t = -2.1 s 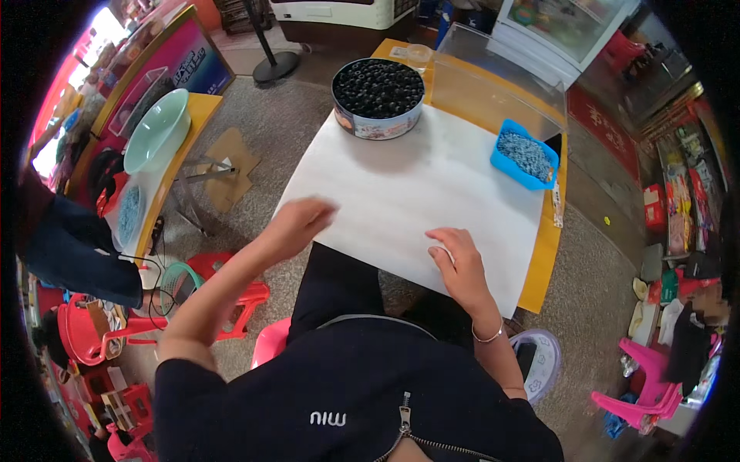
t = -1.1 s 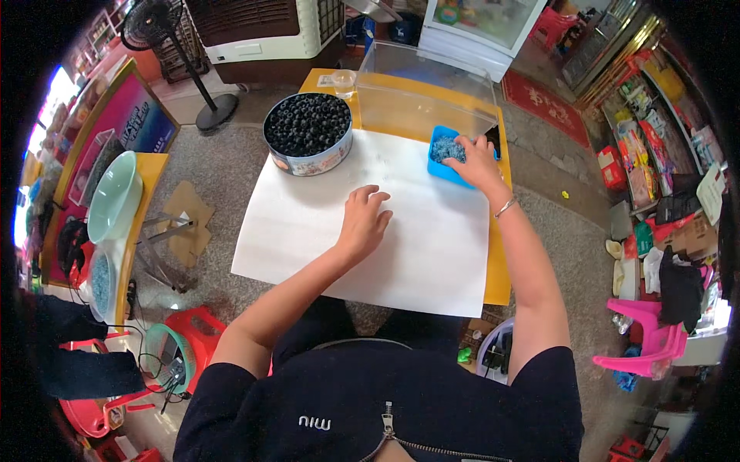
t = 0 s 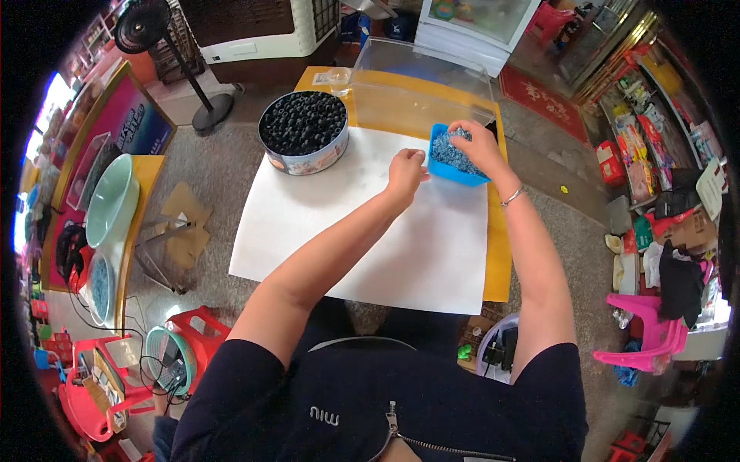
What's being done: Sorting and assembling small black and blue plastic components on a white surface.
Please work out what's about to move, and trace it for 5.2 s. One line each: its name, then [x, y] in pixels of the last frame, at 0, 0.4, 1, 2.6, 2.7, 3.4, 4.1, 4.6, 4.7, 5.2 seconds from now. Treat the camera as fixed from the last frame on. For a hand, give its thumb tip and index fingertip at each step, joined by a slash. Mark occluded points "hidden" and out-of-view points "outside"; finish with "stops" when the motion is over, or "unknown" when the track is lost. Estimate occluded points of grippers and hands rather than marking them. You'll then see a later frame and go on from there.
handful of translucent blue pieces: [460, 139] [397, 172] [400, 185] stops
handful of black plastic parts: hidden hidden hidden hidden hidden hidden [312, 119] [333, 181] [333, 187] [334, 197]
left hand: [422, 152]/[422, 154] [382, 161]/[384, 154] [383, 192]/[371, 171] [312, 159]/[312, 157] [314, 159]/[314, 157] [334, 140]/[328, 113] [325, 121]/[321, 116] [343, 183]/[340, 177] [344, 197]/[342, 189] [340, 208]/[343, 189]
right hand: [453, 141]/[452, 133] [398, 178]/[392, 167] [415, 193]/[410, 172] [441, 221]/[440, 216] stops

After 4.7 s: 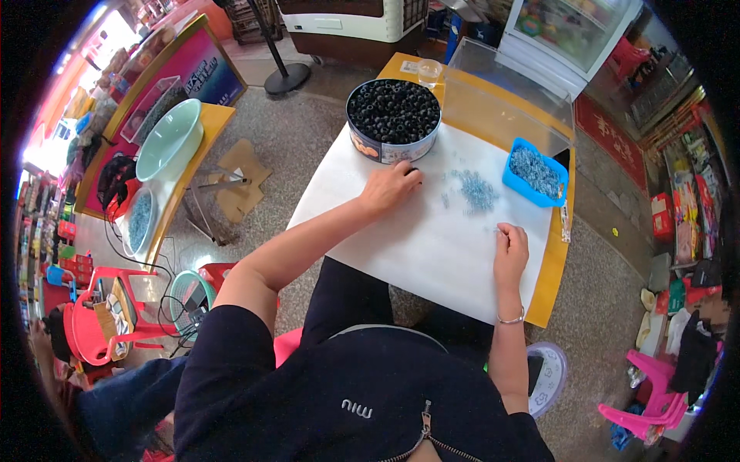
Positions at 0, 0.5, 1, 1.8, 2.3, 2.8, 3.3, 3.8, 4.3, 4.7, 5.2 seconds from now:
round black plastic cap: hidden hidden [413, 200] [413, 200] [413, 200] [413, 200] [413, 200] [415, 202] [415, 234] [400, 247] [411, 264]
left hand: [417, 186]/[417, 178] [411, 196]/[419, 179] [399, 199]/[407, 173] [352, 177]/[359, 179] [358, 184]/[362, 190] [328, 226]/[347, 239] [405, 208]/[402, 209] [413, 205]/[415, 195] [406, 231]/[420, 228] [388, 242]/[408, 237] [400, 262]/[414, 255]

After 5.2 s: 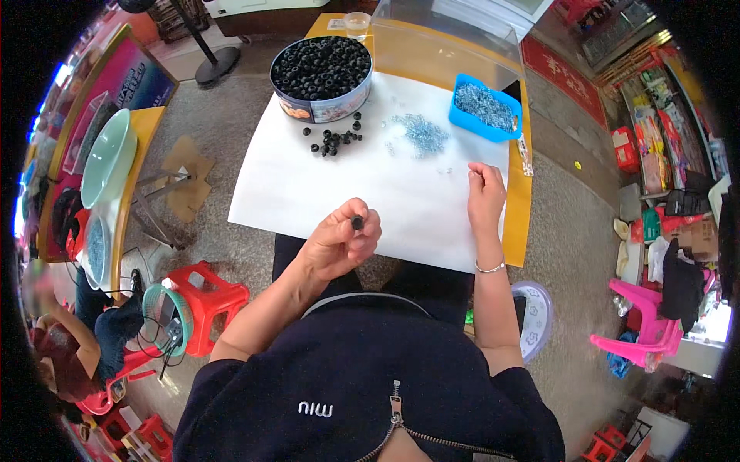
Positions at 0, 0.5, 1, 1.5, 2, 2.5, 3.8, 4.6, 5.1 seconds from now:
round black plastic cap: [357, 223] [369, 219] [400, 210] [399, 211] [400, 214] [399, 215] [398, 221] [365, 207] [347, 192]
tiny translucent blue piece: [468, 170] [453, 170] [417, 200] [403, 210] [404, 214] [402, 216] hidden hidden hidden
left hand: [346, 223]/[361, 213] [359, 218]/[372, 211] [388, 207]/[400, 201] [391, 211]/[400, 203] [392, 214]/[402, 208] [392, 215]/[401, 209] [389, 218]/[400, 214] [357, 207]/[366, 201] [340, 194]/[351, 186]
right hand: [470, 174]/[469, 169] [455, 173]/[455, 168] [426, 206]/[420, 197] [411, 216]/[408, 208] [409, 213]/[409, 210] [410, 217]/[410, 213] [404, 214]/[404, 213] [376, 144]/[376, 137] [376, 149]/[370, 148]

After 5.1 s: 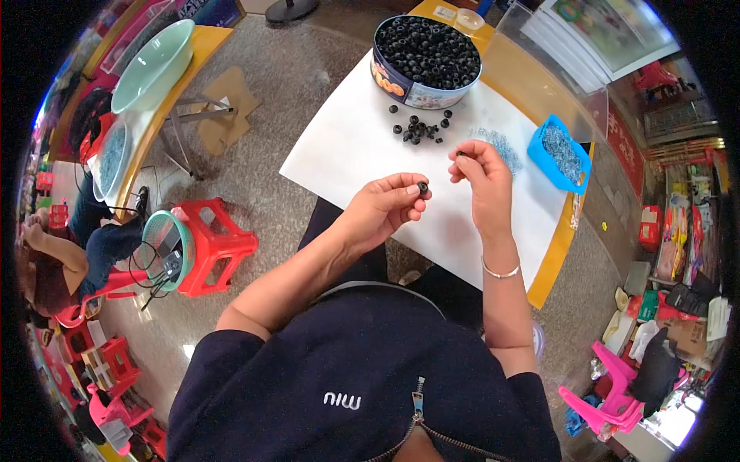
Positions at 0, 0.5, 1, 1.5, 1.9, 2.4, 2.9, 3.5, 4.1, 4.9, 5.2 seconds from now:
round black plastic cap: [422, 187] [444, 196] [445, 201] [445, 205] [441, 206] [445, 212] [444, 222] [447, 230] [446, 230] [437, 222] [432, 221]
small black plastic plug: [460, 155] [459, 197] [455, 201] [451, 207] [446, 207] [450, 213] [449, 224] [455, 230] [450, 232] hidden hidden
left hand: [416, 187]/[426, 182] [436, 194]/[447, 189] [435, 198]/[447, 193] [437, 202]/[446, 198] [437, 205]/[444, 199] [439, 210]/[448, 208] [437, 219]/[448, 216] [437, 226]/[451, 223] [441, 229]/[452, 226] [435, 217]/[449, 225] [427, 208]/[445, 220]
right hand: [463, 156]/[457, 152] [461, 204]/[461, 189] [460, 209]/[459, 196] [459, 212]/[456, 200] [454, 219]/[452, 202] [456, 220]/[458, 208] [454, 230]/[455, 221] [460, 235]/[459, 227] [454, 237]/[457, 231] [446, 233]/[451, 226] [451, 228]/[453, 220]

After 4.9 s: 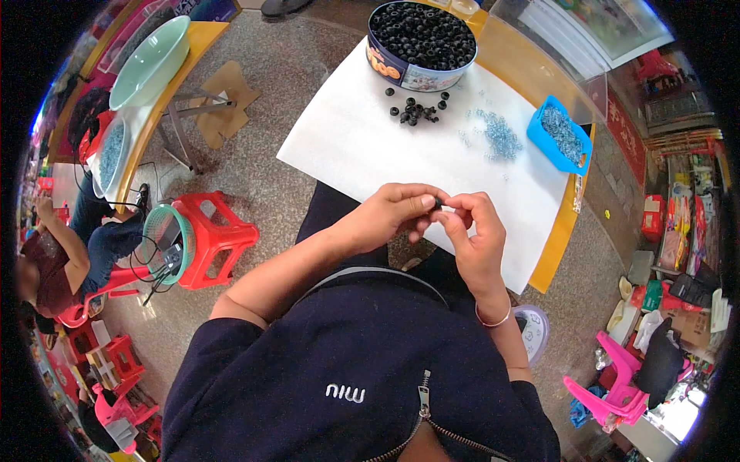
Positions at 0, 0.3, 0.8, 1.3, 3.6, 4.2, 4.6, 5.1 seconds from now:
round black plastic cap: [436, 202] [431, 200] [434, 211] [439, 207] [568, 60] hidden hidden hidden
round black plastic cap: hidden hidden hidden hidden [447, 103] [447, 103] [437, 108] [437, 118]
left hand: [434, 196]/[448, 205] [425, 187]/[444, 199] [433, 201]/[446, 206] [433, 195]/[450, 203] outside outside [464, 281]/[464, 287] [418, 158]/[426, 163]
right hand: [446, 212]/[450, 205] [450, 207]/[453, 199] [438, 212]/[437, 201] [446, 209]/[442, 199] [564, 60]/[570, 60] [461, 138]/[460, 133] [433, 118]/[434, 110] [440, 130]/[440, 119]

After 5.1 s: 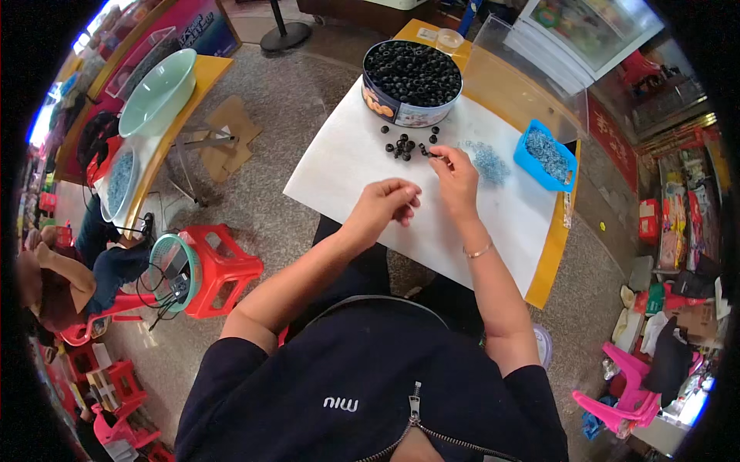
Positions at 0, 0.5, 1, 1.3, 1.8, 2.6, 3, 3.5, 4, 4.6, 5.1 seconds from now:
round black plastic cap: [429, 154] [436, 193] [442, 209] [441, 217] [448, 214] [441, 232] [426, 218] [413, 201] [433, 204] [437, 210] [435, 213]
tiny translucent blue piece: hidden hidden [495, 205] [492, 204] [484, 207] [443, 231] hidden hidden hidden hidden hidden
small black plastic plug: hidden hidden hidden hidden hidden hidden [431, 154] [433, 151] [443, 200] [440, 210] [437, 215]
left hand: [414, 191]/[421, 195] [426, 190]/[437, 187] [420, 205]/[430, 203] [421, 212]/[430, 211] [432, 211]/[441, 210] [436, 230]/[445, 231] [420, 215]/[432, 214] [407, 200]/[419, 198] [425, 198]/[436, 196] [431, 208]/[438, 204] [431, 212]/[439, 211]
right hand: [433, 163]/[433, 153] [443, 206]/[454, 180] [503, 223]/[509, 215] [493, 208]/[495, 203] [486, 210]/[485, 205] [441, 234]/[447, 226] [440, 204]/[440, 200] [437, 157]/[436, 151] [447, 205]/[445, 196] [445, 214]/[446, 207] [441, 219]/[444, 213]

